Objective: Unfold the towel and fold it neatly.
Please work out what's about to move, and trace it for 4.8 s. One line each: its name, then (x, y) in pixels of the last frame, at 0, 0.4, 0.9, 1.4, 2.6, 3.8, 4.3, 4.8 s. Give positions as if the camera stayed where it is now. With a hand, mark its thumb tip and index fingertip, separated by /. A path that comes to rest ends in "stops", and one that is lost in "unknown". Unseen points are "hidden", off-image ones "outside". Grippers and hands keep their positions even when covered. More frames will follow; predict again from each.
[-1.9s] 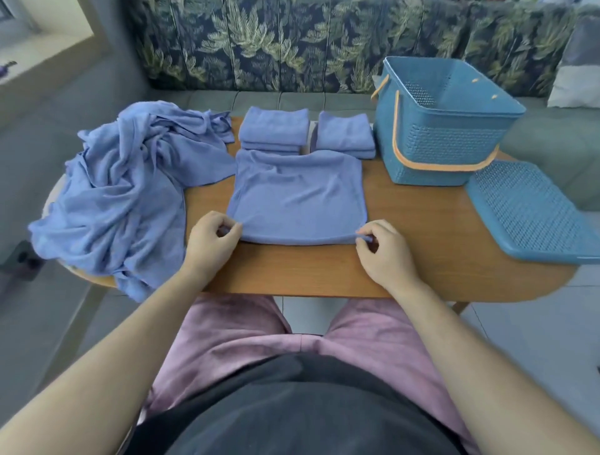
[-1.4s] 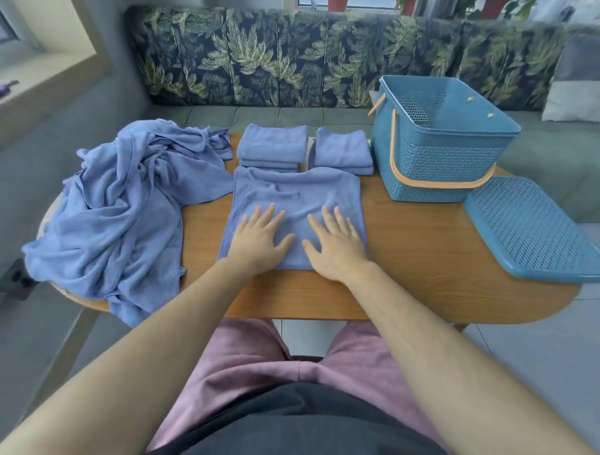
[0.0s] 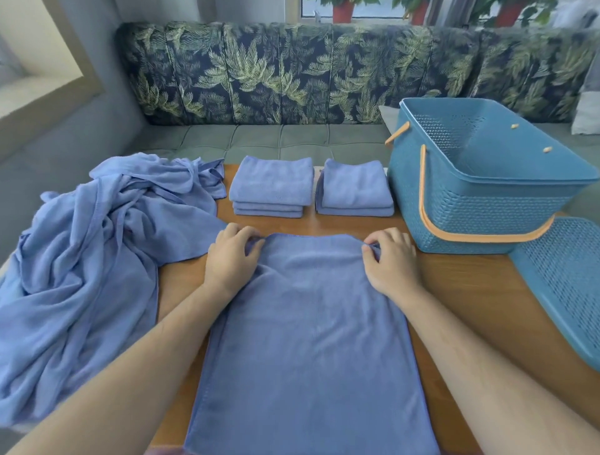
blue towel: (311, 338) (312, 341) (308, 342) (306, 341) (307, 336) (313, 171) (310, 190) (309, 155)
left hand: (260, 242)/(259, 239) (249, 237)/(249, 240) (230, 245)/(229, 249) (236, 250)/(236, 252) (234, 248)/(232, 252) outside outside outside
right hand: (368, 249)/(368, 246) (381, 247)/(376, 239) (369, 253)/(366, 252) (360, 250)/(354, 247) (376, 247)/(370, 243) outside outside outside

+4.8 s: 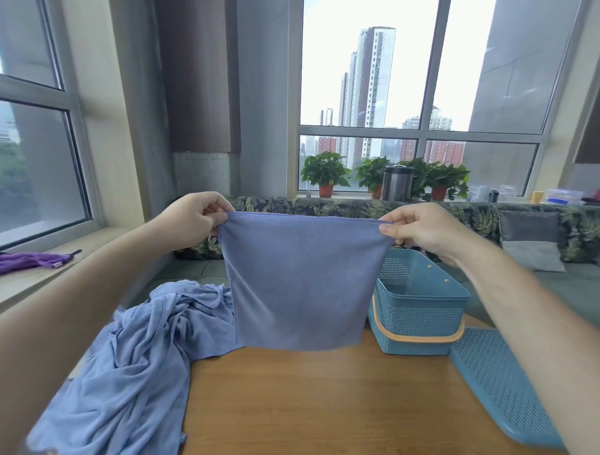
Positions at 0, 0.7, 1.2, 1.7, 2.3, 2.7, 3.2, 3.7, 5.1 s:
blue towel: (300, 279) (301, 279) (297, 384) (301, 394) (304, 376) (305, 371) (304, 384) (302, 392) (302, 376)
left hand: (222, 216)/(229, 217) (235, 235)/(243, 235) (227, 372)/(234, 375) (241, 355)/(245, 355) (265, 344)/(270, 335) (299, 364)/(302, 348) (286, 392)/(273, 390) (274, 427)/(279, 414) (264, 422)/(265, 417)
right hand: (379, 232)/(380, 227) (367, 250)/(364, 250) (371, 399)/(372, 399) (363, 371)/(363, 371) (346, 359)/(348, 346) (304, 375)/(310, 356) (321, 396)/(316, 380) (337, 443)/(328, 435) (337, 425)/(327, 418)

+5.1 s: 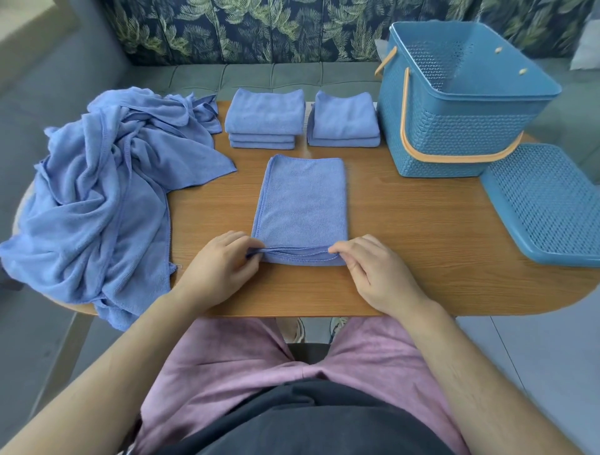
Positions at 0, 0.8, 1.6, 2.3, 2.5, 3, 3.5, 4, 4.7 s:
blue towel: (302, 211) (304, 204) (302, 196) (339, 107) (340, 107) (352, 94) (348, 107) stops
left hand: (259, 256)/(260, 249) (276, 194)/(281, 185) (286, 204)/(282, 178) (319, 111)/(317, 110) (340, 100)/(339, 97) (342, 100)/(345, 85) (220, 117)/(220, 104) (110, 131)/(111, 128) (141, 130)/(146, 114)
right hand: (343, 256)/(331, 249) (340, 189)/(329, 182) (332, 206)/(327, 181) (364, 110)/(366, 92) (348, 106)/(352, 88) (349, 103)/(350, 95) (231, 122)/(225, 111) (168, 135)/(164, 123) (189, 126)/(197, 139)

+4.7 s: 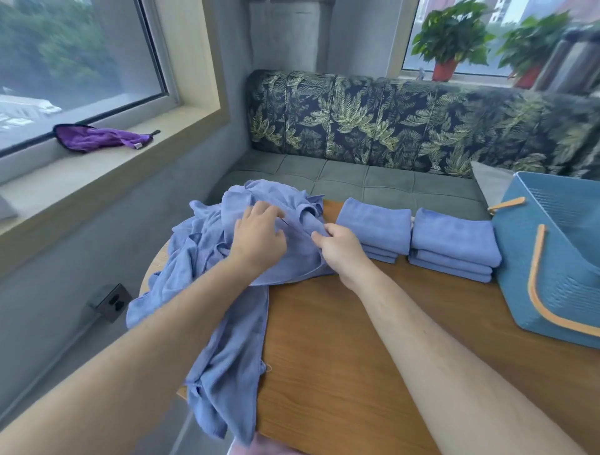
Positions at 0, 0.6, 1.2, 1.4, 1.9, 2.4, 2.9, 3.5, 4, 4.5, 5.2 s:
blue towel: (295, 244) (365, 320) (365, 353) (369, 352) (377, 348) (387, 347) (386, 315) (498, 246) (449, 310) (453, 211) (405, 323)
left hand: (275, 230)/(282, 217) (361, 336)/(357, 323) (340, 295)/(321, 300) (340, 296)/(328, 298) (327, 261)/(335, 258) (324, 254)/(324, 255) (326, 200)/(318, 181) (364, 73)/(380, 62) (380, 173)/(370, 148) (366, 125)/(373, 124) (326, 321)/(327, 320)
right hand: (315, 235)/(317, 247) (382, 313)/(399, 324) (397, 353)/(411, 346) (397, 326)/(420, 325) (430, 288)/(416, 266) (466, 274)/(459, 258) (542, 219)/(532, 205) outside outside outside (503, 383)/(492, 380)

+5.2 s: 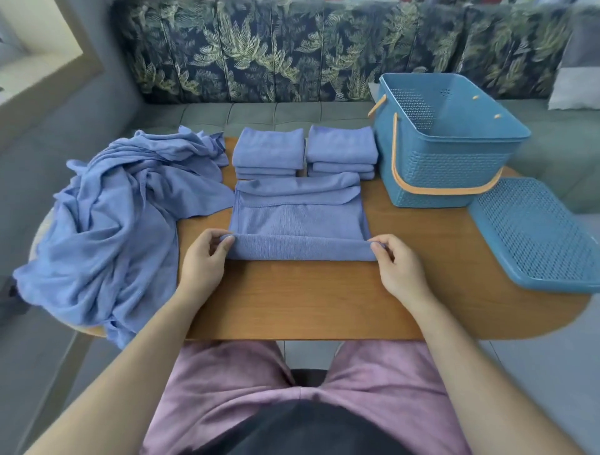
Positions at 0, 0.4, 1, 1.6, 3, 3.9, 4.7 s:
blue towel: (298, 220) (299, 232) (299, 243) (303, 273) (305, 277) (305, 270) (295, 178)
left hand: (231, 238)/(232, 237) (233, 237)/(234, 259) (293, 260)/(287, 234) (271, 240)/(266, 230) (246, 205)/(244, 202) (244, 194)/(239, 199) (203, 86)/(199, 75)
right hand: (376, 245)/(369, 246) (371, 245)/(376, 272) (319, 262)/(328, 235) (357, 227)/(347, 221) (352, 202)/(352, 201) (362, 194)/(358, 195) (406, 101)/(395, 97)

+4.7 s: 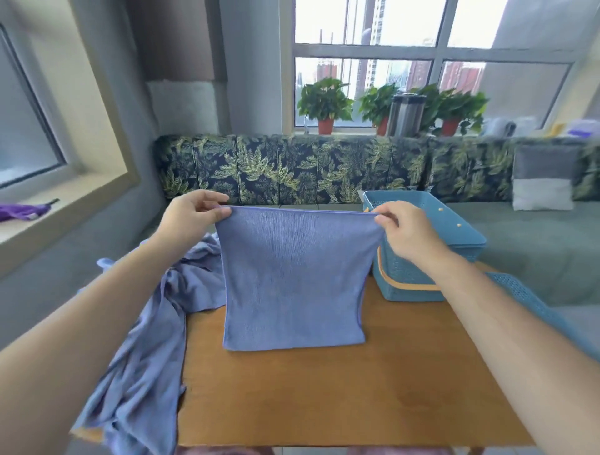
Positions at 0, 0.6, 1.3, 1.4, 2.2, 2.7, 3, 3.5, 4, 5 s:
blue towel: (295, 277) (302, 295) (301, 249) (301, 278) (305, 333) (300, 323) (303, 323) (301, 323) (301, 321) (311, 329)
left hand: (228, 209)/(226, 203) (215, 194)/(206, 198) (223, 238)/(222, 239) (226, 277)/(224, 277) (243, 297)/(240, 303) (249, 289)/(246, 295) (256, 292)/(252, 289) (282, 308)/(278, 291) (291, 313)/(297, 294) (294, 347)/(295, 318)
right hand: (380, 218)/(372, 215) (398, 189)/(392, 196) (382, 233)/(375, 233) (379, 272)/(373, 270) (373, 299)/(368, 302) (356, 293)/(353, 297) (352, 293)/(353, 284) (325, 305)/(331, 290) (307, 312)/(310, 299) (322, 342)/(320, 319)

